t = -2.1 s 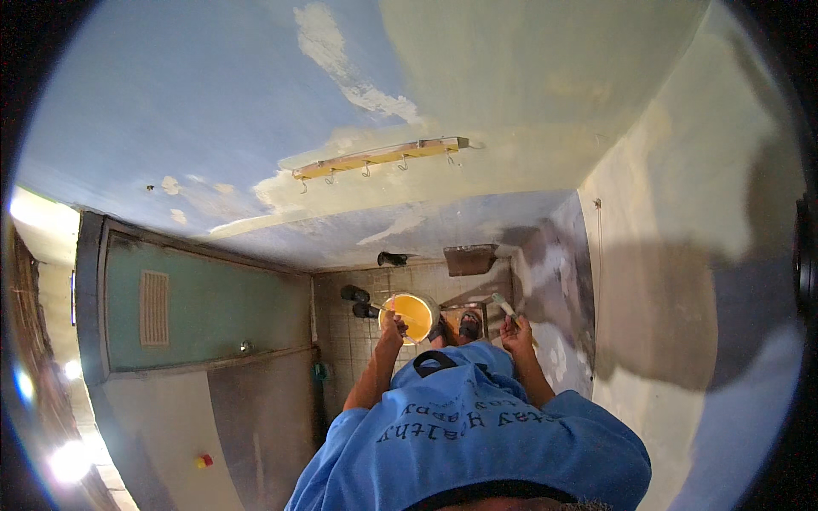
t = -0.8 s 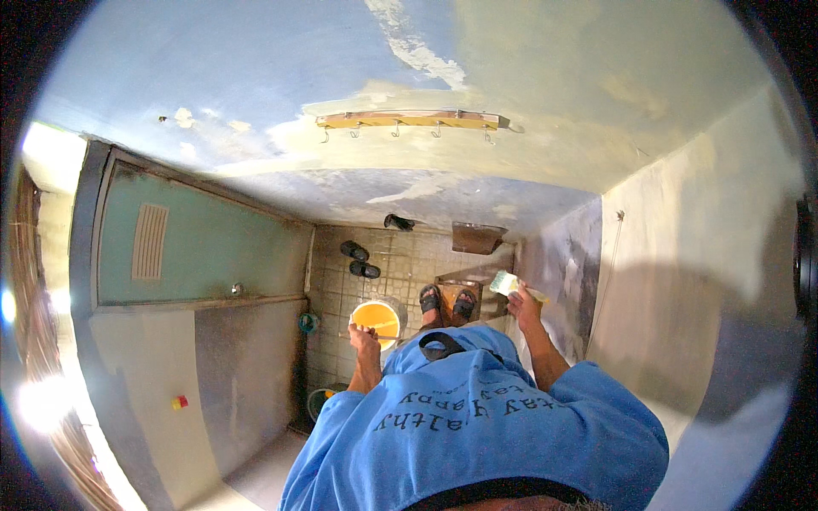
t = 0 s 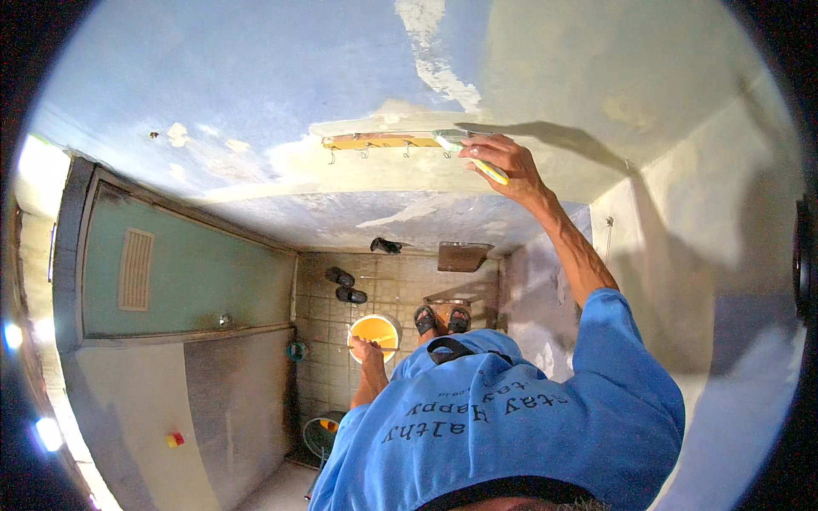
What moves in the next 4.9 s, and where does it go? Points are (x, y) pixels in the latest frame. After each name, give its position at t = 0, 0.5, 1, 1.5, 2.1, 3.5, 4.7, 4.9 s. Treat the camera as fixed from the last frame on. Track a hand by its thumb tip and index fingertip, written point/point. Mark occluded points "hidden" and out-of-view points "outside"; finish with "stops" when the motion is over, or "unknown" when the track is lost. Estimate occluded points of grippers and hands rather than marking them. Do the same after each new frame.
white paint bucket: (373, 339) (377, 333) (376, 330) (379, 320) (385, 288) (384, 282) (393, 283) (394, 291)
yellow-handled paintbrush: (470, 156) (477, 143) (489, 149) (486, 276) (431, 265) (399, 251) (442, 257) (464, 232)
left hand: (350, 334)/(360, 339) (353, 327)/(364, 333) (353, 320)/(363, 326) (363, 305)/(371, 310) (365, 276)/(385, 280) (351, 253)/(383, 258) (356, 260)/(378, 269) (366, 266)/(382, 282)
right hand: (473, 168)/(464, 157) (486, 157)/(472, 142) (495, 163)/(488, 147) (499, 271)/(491, 269) (432, 263)/(432, 260) (397, 257)/(402, 251) (467, 247)/(445, 254) (483, 228)/(470, 230)

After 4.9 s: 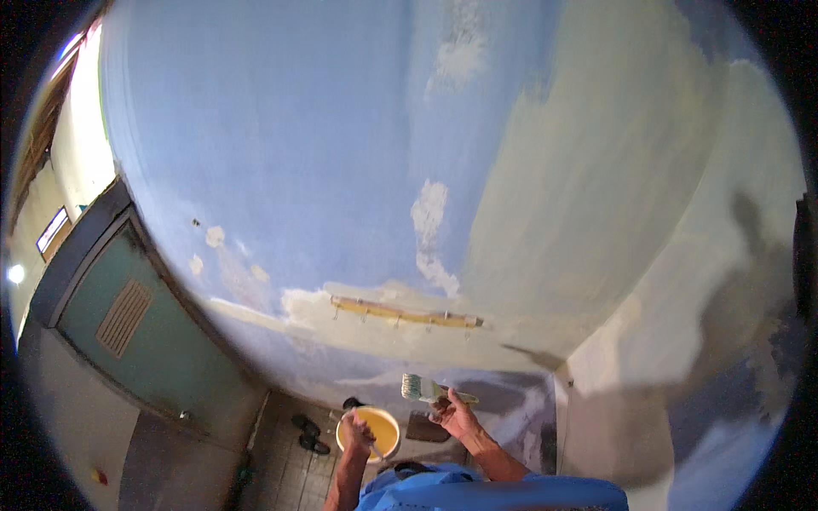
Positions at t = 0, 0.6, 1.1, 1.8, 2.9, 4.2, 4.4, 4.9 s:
white paint bucket: (368, 434) (356, 465) (350, 480) (357, 480) (355, 487) stops
yellow-handled paintbrush: (436, 392) (479, 263) (467, 198) (431, 277) (423, 316) (455, 306) (456, 309) (458, 291)
left hand: (347, 409)/(358, 425) (344, 447)/(356, 457) (334, 464)/(347, 474) (341, 468)/(352, 476) (340, 477)/(350, 483) stops
right hand: (452, 390)/(441, 391) (472, 271)/(470, 254) (466, 205)/(462, 191) (444, 278)/(425, 266) (428, 317)/(419, 312) (456, 313)/(448, 306) (455, 312)/(448, 306) (462, 295)/(450, 287)

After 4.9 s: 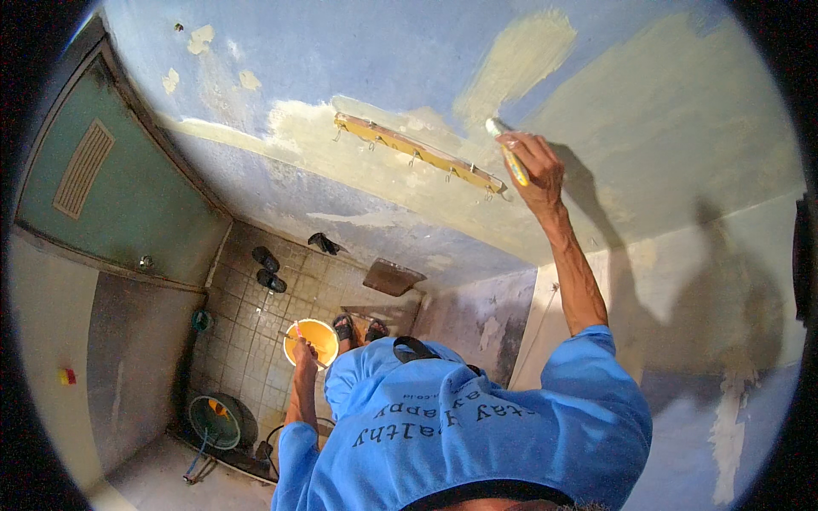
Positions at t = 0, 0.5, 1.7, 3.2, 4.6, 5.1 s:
yellow-handled paintbrush: (506, 149) (483, 190) (522, 139) (435, 170) (464, 167) (468, 157)
right hand: (508, 155)/(500, 141) (484, 200)/(476, 191) (513, 145)/(514, 131) (432, 183)/(428, 171) (462, 172)/(457, 165) (469, 165)/(461, 154)

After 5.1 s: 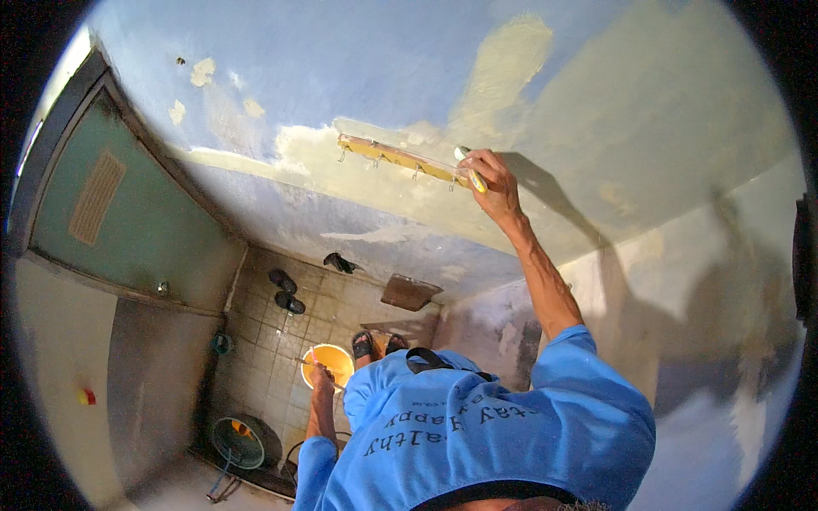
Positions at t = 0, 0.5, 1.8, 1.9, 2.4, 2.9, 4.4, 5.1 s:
yellow-handled paintbrush: (469, 167) (464, 152) (512, 65) (531, 29) (477, 122) (582, 79) (525, 149) (499, 188)
right hand: (471, 175)/(462, 164) (465, 163)/(457, 153) (516, 75)/(502, 58) (532, 37)/(522, 20) (483, 126)/(471, 117) (574, 76)/(573, 64) (519, 154)/(517, 146) (500, 196)/(497, 186)

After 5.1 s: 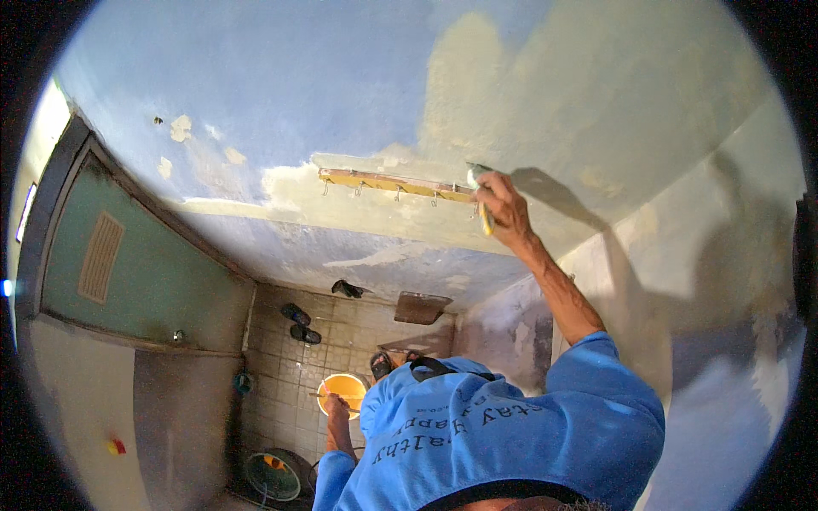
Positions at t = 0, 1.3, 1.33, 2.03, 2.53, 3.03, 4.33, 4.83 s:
yellow-handled paintbrush: (481, 195) (444, 98) (443, 110) (507, 31) (503, 97) (515, 87) (470, 197) (510, 20)
left hand: (327, 387)/(335, 394) (343, 403)/(339, 401) (343, 402)/(339, 399) unknown
right hand: (483, 203)/(478, 195) (445, 95)/(436, 85) (441, 116)/(434, 107) (511, 42)/(498, 25) (490, 102)/(491, 89) (518, 93)/(505, 78) (472, 202)/(466, 193) (513, 20)/(497, 2)

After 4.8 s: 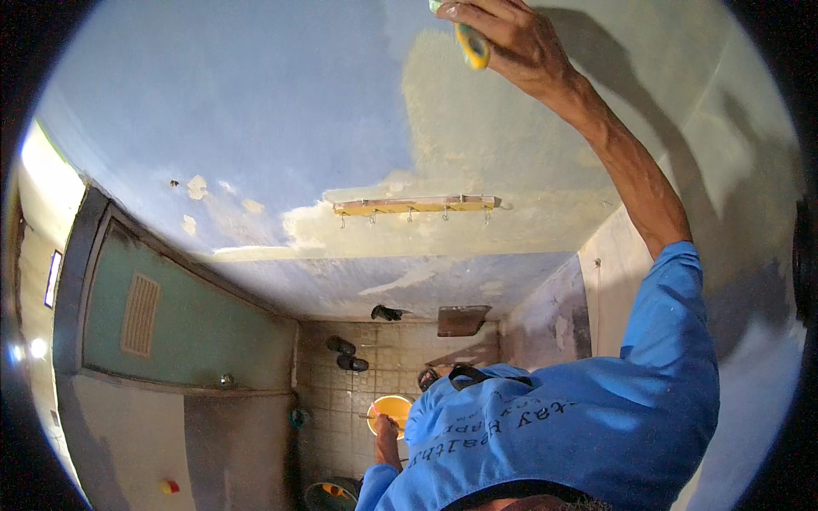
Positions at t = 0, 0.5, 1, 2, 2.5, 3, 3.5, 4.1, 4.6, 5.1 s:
white paint bucket: (391, 416) (393, 416) (391, 419) (391, 409) (390, 415) (390, 413) (387, 393) (396, 349) (396, 334) (394, 331)
yellow-handled paintbrush: (461, 28) (425, 193) (421, 47) (445, 225) (461, 183) (450, 230) (466, 316) (441, 308) (406, 316) (404, 315)
left hand: (382, 410)/(386, 414) (386, 410)/(388, 414) (382, 414)/(384, 417) (380, 408)/(387, 412) (380, 412)/(387, 414) (378, 409)/(385, 414) (374, 384)/(386, 389) (373, 331)/(396, 340) (368, 305)/(398, 314) (365, 301)/(397, 309)
right hand: (464, 27)/(444, 16) (431, 194)/(424, 189) (419, 22)/(406, 15) (451, 228)/(440, 223) (463, 191)/(450, 180) (444, 235)/(441, 222) (472, 304)/(464, 311) (439, 302)/(441, 304) (396, 325)/(408, 325) (399, 319)/(406, 317)

